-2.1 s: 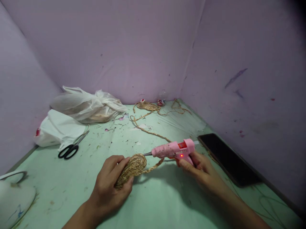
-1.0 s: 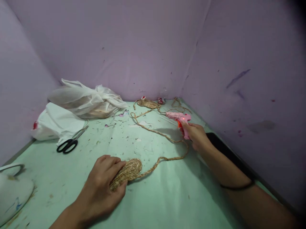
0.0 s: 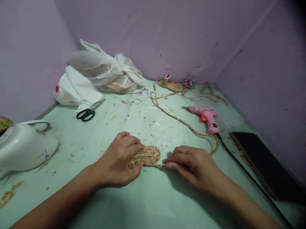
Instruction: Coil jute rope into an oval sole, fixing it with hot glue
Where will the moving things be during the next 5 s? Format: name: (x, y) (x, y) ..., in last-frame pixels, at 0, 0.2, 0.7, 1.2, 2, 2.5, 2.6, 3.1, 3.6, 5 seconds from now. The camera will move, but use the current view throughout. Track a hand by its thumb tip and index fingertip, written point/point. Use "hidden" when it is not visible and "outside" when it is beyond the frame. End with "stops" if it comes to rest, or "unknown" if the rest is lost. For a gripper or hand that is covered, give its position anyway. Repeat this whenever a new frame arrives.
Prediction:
coiled jute rope sole: (143, 156) (144, 157) (144, 157) (146, 156) (148, 156) (149, 156) (149, 156) (148, 156) (152, 154) (146, 157)
left hand: (139, 162)/(147, 150) (138, 163)/(147, 151) (139, 162)/(147, 152) (140, 162)/(148, 154) (140, 159)/(151, 153) (141, 157)/(153, 150) (141, 157)/(153, 150) (143, 161)/(151, 152) (148, 160)/(153, 155) (144, 163)/(147, 161)
right hand: (167, 164)/(165, 167) (165, 165)/(167, 167) (166, 155)/(167, 158) (167, 148)/(162, 152) (169, 149)/(166, 152) (165, 148)/(162, 150) (164, 148)/(161, 148) (163, 160)/(162, 155) (159, 162)/(163, 153) (154, 164)/(146, 165)

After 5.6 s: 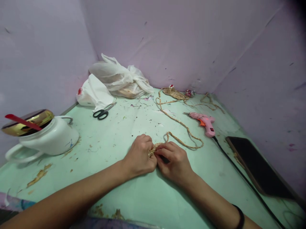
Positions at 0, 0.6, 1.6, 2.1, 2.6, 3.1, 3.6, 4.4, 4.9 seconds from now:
pink hot glue gun: (204, 120) (204, 120) (204, 120) (204, 120) (201, 123) (196, 126) (190, 130) (183, 132) (181, 136)
coiled jute rope sole: (153, 151) (155, 147) (173, 125) (133, 118) (140, 122) (150, 128) (147, 125) (148, 130) (148, 130)
left hand: (151, 155)/(153, 157) (152, 156)/(152, 158) (158, 142)/(155, 142) (146, 129)/(139, 131) (148, 132)/(145, 133) (152, 139)/(154, 135) (148, 133)/(150, 133) (146, 130)/(146, 133) (148, 133)/(146, 138)
right hand: (159, 155)/(154, 157) (159, 155)/(151, 155) (175, 138)/(173, 136) (197, 130)/(195, 131) unknown

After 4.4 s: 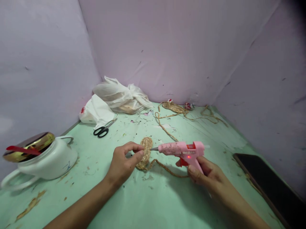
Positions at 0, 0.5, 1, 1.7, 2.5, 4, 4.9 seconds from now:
pink hot glue gun: (184, 152) (182, 156) (182, 156) (182, 156) (192, 143) (186, 145) (191, 144)
left hand: (144, 151)/(145, 153) (146, 154)/(145, 160) (144, 154)/(143, 160) (142, 155)/(142, 160) (139, 151)/(140, 152) (116, 132)/(117, 133) (135, 141)/(133, 140)
right hand: (187, 164)/(179, 164) (183, 168)/(174, 162) (183, 168)/(174, 162) (184, 167)/(175, 163) (194, 154)/(192, 152) (189, 159)/(184, 162) (195, 157)/(190, 161)

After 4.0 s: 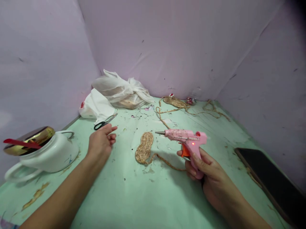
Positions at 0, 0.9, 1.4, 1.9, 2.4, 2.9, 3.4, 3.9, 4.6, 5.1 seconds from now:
pink hot glue gun: (188, 139) (194, 138) (199, 136) (186, 143) (180, 149) (177, 151) (177, 150) (177, 151) (182, 147) (184, 146)
coiled jute rope sole: (144, 148) (144, 148) (147, 145) (142, 136) (140, 134) (140, 135) (142, 135) (143, 136) (145, 137) (146, 138)
left hand: (117, 127)/(117, 128) (136, 135)/(134, 135) (149, 150)/(141, 149) (148, 145)/(145, 138) (145, 141)/(142, 137) (146, 141)/(143, 138) (146, 142)/(143, 138) (147, 143)/(144, 140) (148, 143)/(146, 139) (148, 145)/(147, 140)
right hand: (190, 153)/(185, 156) (197, 151)/(192, 155) (197, 148)/(198, 152) (187, 156)/(183, 157) (183, 161)/(175, 152) (181, 163)/(173, 155) (182, 162)/(174, 154) (182, 163)/(174, 157) (185, 160)/(178, 155) (187, 159)/(180, 154)

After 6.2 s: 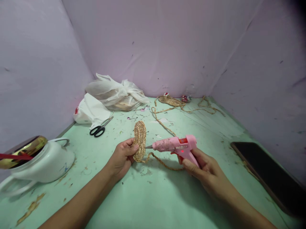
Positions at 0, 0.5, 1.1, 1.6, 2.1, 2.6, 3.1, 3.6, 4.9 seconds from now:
pink hot glue gun: (177, 146) (175, 149) (188, 134) (202, 127) (201, 131) stops
coiled jute rope sole: (140, 141) (139, 140) (138, 141) (143, 154) (144, 156) (146, 159) (153, 159) (155, 157) (156, 156)
left hand: (144, 146)/(142, 141) (142, 145)/(142, 140) (142, 146)/(142, 140) (147, 159)/(146, 156) (148, 163)/(146, 153) (146, 160)/(146, 150) (152, 161)/(151, 153) (150, 166)/(153, 165) (153, 169)/(150, 176)
right hand: (182, 158)/(174, 149) (180, 161)/(175, 159) (190, 146)/(188, 150) (203, 134)/(208, 139) (158, 173)/(154, 170) (165, 171)/(166, 184) (167, 170)/(168, 173) (163, 172)/(168, 172) (160, 170)/(161, 174)

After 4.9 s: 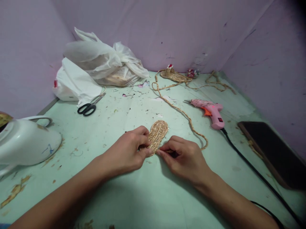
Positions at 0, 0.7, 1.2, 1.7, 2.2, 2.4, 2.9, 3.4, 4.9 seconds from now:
left hand: (152, 150)/(148, 157) (152, 155)/(148, 155) (152, 158)/(148, 157) (147, 145)/(147, 155) (150, 148)/(148, 156) (147, 145)/(147, 155) (148, 147)/(145, 155) (149, 147)/(148, 152) (153, 148)/(154, 141)
right hand: (160, 151)/(160, 155) (165, 145)/(165, 146) (165, 142)/(166, 143) (163, 145)/(158, 146) (159, 150)/(160, 146) (157, 152)/(161, 151) (159, 150)/(161, 151) (161, 145)/(159, 148) (164, 139)/(166, 141)

